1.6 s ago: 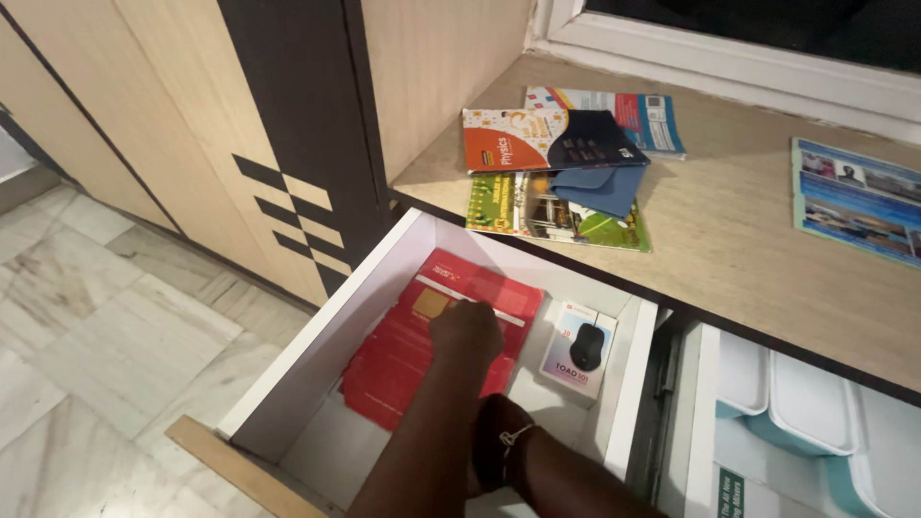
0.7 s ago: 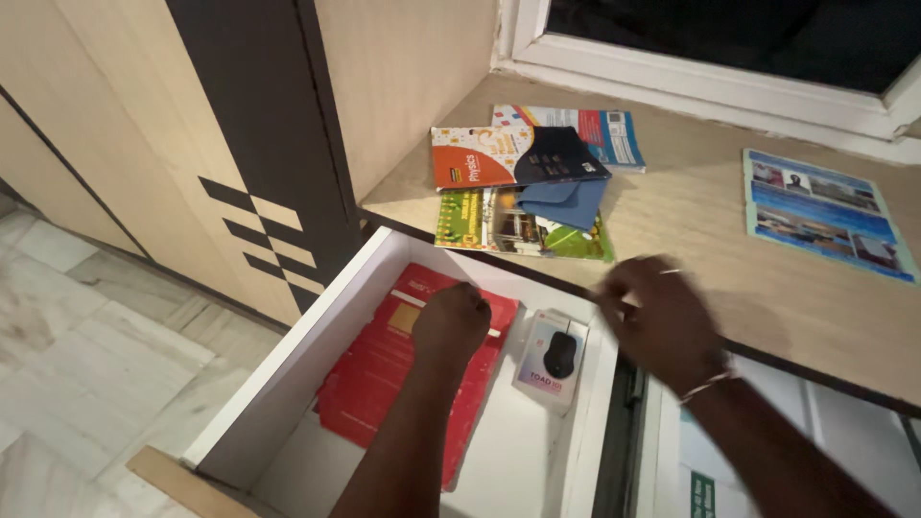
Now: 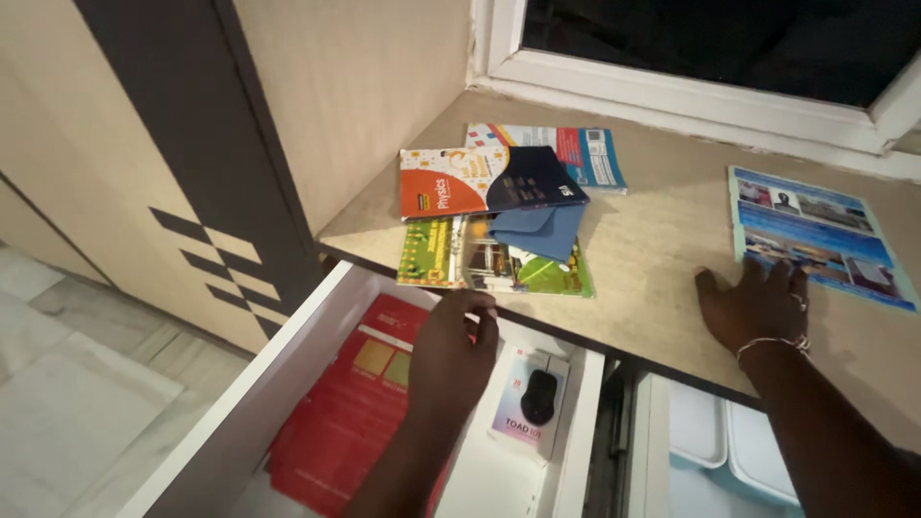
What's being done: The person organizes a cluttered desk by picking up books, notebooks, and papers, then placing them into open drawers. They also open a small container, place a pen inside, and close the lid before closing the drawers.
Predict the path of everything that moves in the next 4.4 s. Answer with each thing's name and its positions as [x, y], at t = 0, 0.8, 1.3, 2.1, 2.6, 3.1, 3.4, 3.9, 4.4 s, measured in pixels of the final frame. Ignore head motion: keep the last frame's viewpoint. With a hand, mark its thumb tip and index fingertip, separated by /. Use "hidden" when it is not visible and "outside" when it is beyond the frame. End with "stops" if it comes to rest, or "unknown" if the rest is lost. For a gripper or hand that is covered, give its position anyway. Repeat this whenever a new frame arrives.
laminated sheet, yellow text side and blue photo side: [815, 235] [795, 224] [773, 211] [766, 211] [689, 345] [666, 365] [641, 369] [536, 419] [456, 445]
left hand: [490, 315]/[488, 304] [526, 334]/[526, 327] [531, 334]/[529, 327] [544, 350]/[545, 338] [569, 331]/[558, 332] [558, 331]/[512, 295] [534, 331]/[521, 321] [428, 352]/[419, 348] [442, 359]/[452, 333]
right hand: [699, 272]/[761, 252] [727, 250]/[772, 269] [758, 243]/[775, 233] [801, 321]/[819, 299] [769, 301]/[750, 289] [754, 306]/[739, 296] [766, 296]/[739, 296] [758, 289]/[732, 296] [750, 291]/[728, 297]

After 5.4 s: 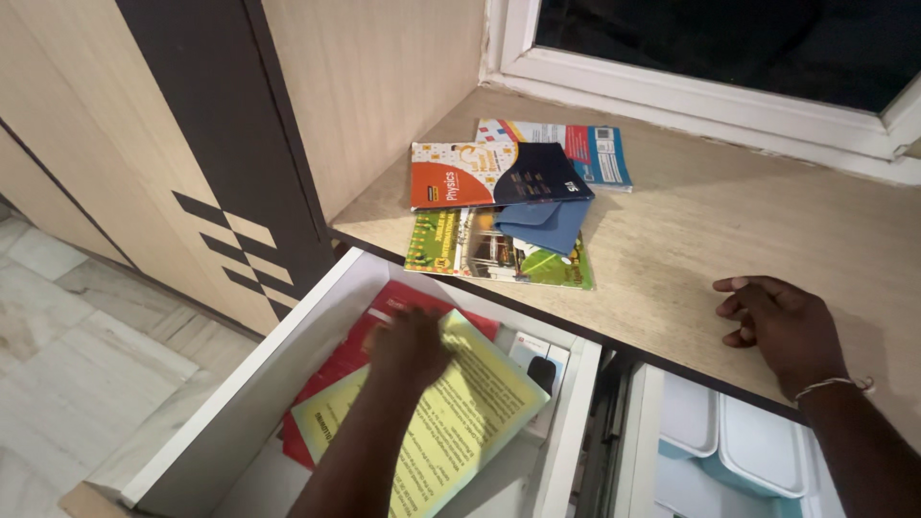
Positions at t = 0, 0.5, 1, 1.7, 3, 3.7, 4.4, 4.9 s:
laminated sheet, yellow text side and blue photo side: [429, 414] [407, 405] [388, 387] [387, 378] [367, 365] stops
green illustrated booklet: [495, 248] [495, 248] [495, 248] [495, 248] [507, 236] [506, 231] [486, 260] [535, 267]
left hand: [452, 359]/[430, 326] [490, 465]/[477, 349] [469, 432]/[442, 343] [462, 386]/[434, 328] [436, 257]/[426, 248] [458, 262]/[469, 250] [378, 251]/[402, 246] [502, 284]/[532, 304]
right hand: [742, 286]/[719, 291] [743, 281]/[722, 287] [741, 281]/[720, 287] [737, 281]/[717, 286] [730, 285]/[710, 288] [725, 283]/[708, 287] [724, 280]/[707, 284] [714, 279]/[705, 274]

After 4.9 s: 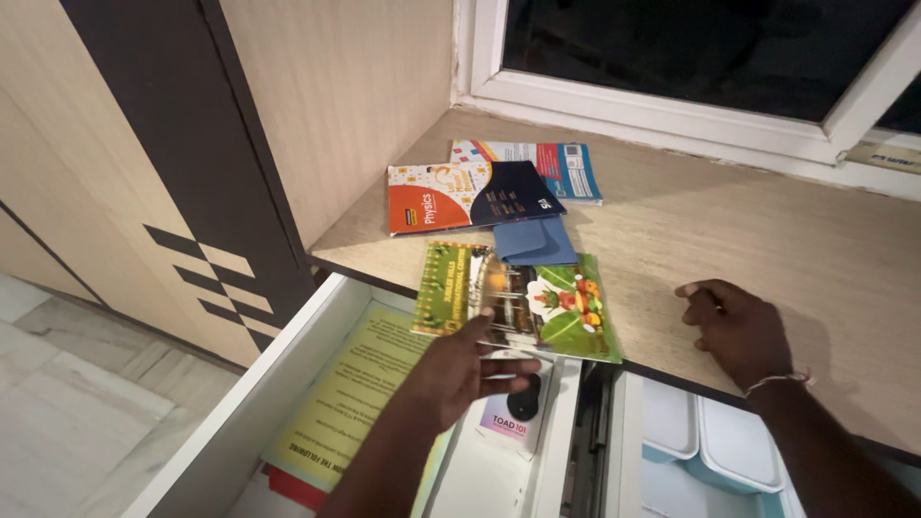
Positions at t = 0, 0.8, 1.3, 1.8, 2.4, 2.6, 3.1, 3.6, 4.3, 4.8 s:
orange and navy Physics book: [472, 196] [472, 196] [472, 196] [458, 188] [428, 260] [410, 283] [373, 314] [382, 386] [377, 413] [356, 401]
green illustrated booklet: [515, 299] [542, 275] [540, 265] stops
left hand: [482, 313]/[514, 331] [469, 299]/[496, 329] [448, 298]/[466, 314] [412, 294]/[435, 304] [382, 288]/[391, 287] [345, 294]/[374, 281] [300, 275]/[341, 250] [341, 314]/[319, 336] [353, 336]/[342, 328] [415, 424]/[397, 375]
right hand: [690, 296]/[682, 291] [620, 325]/[637, 295] [593, 293]/[592, 261] [442, 255]/[469, 225] [431, 317]/[408, 301] [420, 349]/[390, 321] [418, 372]/[419, 314] [432, 413]/[428, 390] [441, 407]/[454, 367] [433, 411]/[431, 390]

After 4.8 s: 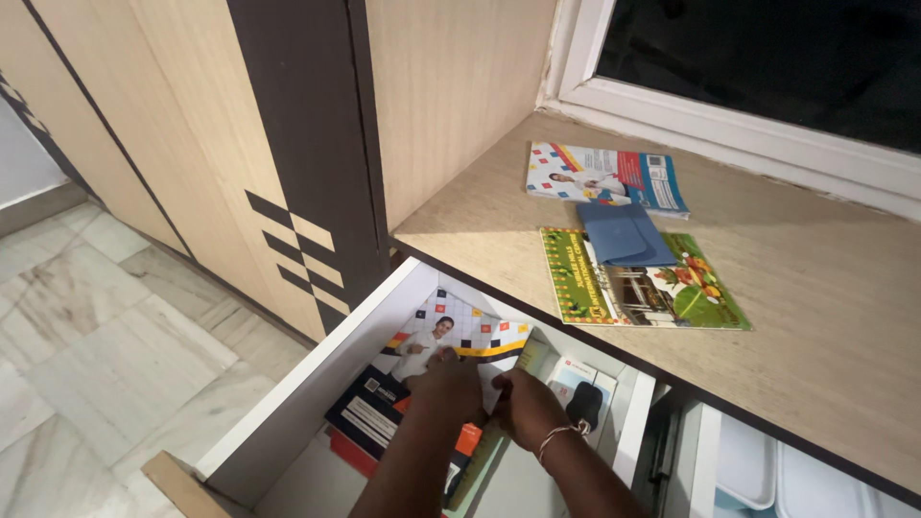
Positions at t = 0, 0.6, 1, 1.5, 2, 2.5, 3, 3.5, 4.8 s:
orange and navy Physics book: [429, 386] [409, 363] stops
white, red and light blue book: [604, 177] [604, 177] [604, 177] [601, 175] [555, 180] [556, 190] [495, 208] [461, 249] [461, 317]
left hand: [484, 417]/[468, 367] [493, 364]/[476, 347] [490, 313]/[483, 269] [494, 319]/[482, 269] [496, 315]/[483, 266] [500, 321]/[486, 270] [464, 267]/[450, 261] [412, 301]/[397, 287] [402, 300]/[364, 284]
right hand: [498, 408]/[497, 387] [498, 366]/[497, 355] [526, 263]/[528, 235] [514, 212]/[527, 170] [501, 227]/[498, 195] [508, 222]/[513, 202] [499, 262]/[489, 246] [467, 365]/[440, 335] [488, 365]/[486, 368]

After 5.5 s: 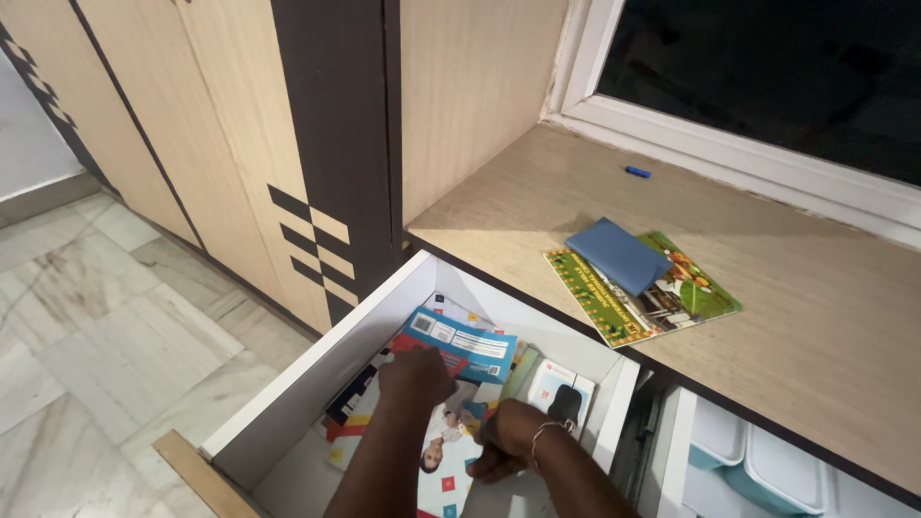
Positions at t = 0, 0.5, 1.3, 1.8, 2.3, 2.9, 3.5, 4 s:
white, red and light blue book: [432, 407] [441, 398] [440, 398] [440, 391] [445, 385] stops
blue envelope-style pouch: [617, 255] [617, 255] [617, 255] [617, 255] [617, 255] [620, 257] [560, 301] [546, 306]
left hand: [451, 379]/[431, 369] [458, 384]/[429, 365] [469, 410]/[436, 372] [491, 441]/[446, 354] [490, 438]/[453, 357] [498, 396]/[468, 392] [546, 332]/[552, 333] [514, 298]/[512, 307]
right hand: [479, 433]/[478, 444] [487, 424]/[476, 430] [482, 431]/[489, 433] [493, 395]/[500, 381] [606, 299]/[621, 264] [662, 286]/[659, 278] [629, 309]/[612, 293] [606, 319]/[606, 290]

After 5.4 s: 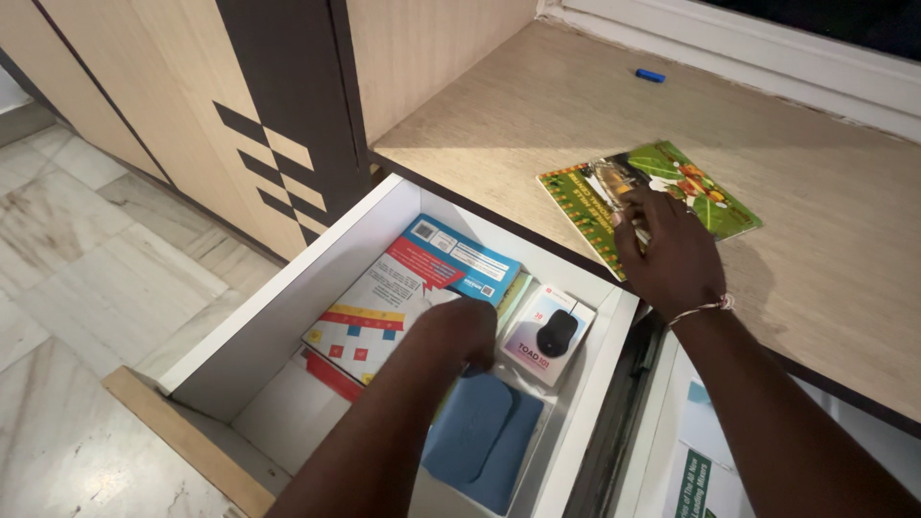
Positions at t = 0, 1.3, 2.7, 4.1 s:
green illustrated booklet: [648, 206] [653, 226] [426, 307] [401, 333]
left hand: [492, 349]/[477, 355] [483, 266]/[463, 272] [472, 342]/[436, 268] [383, 305]/[367, 289]
right hand: [623, 222]/[629, 198] [584, 296]/[601, 218] [422, 423]/[422, 354] [451, 320]/[462, 268]

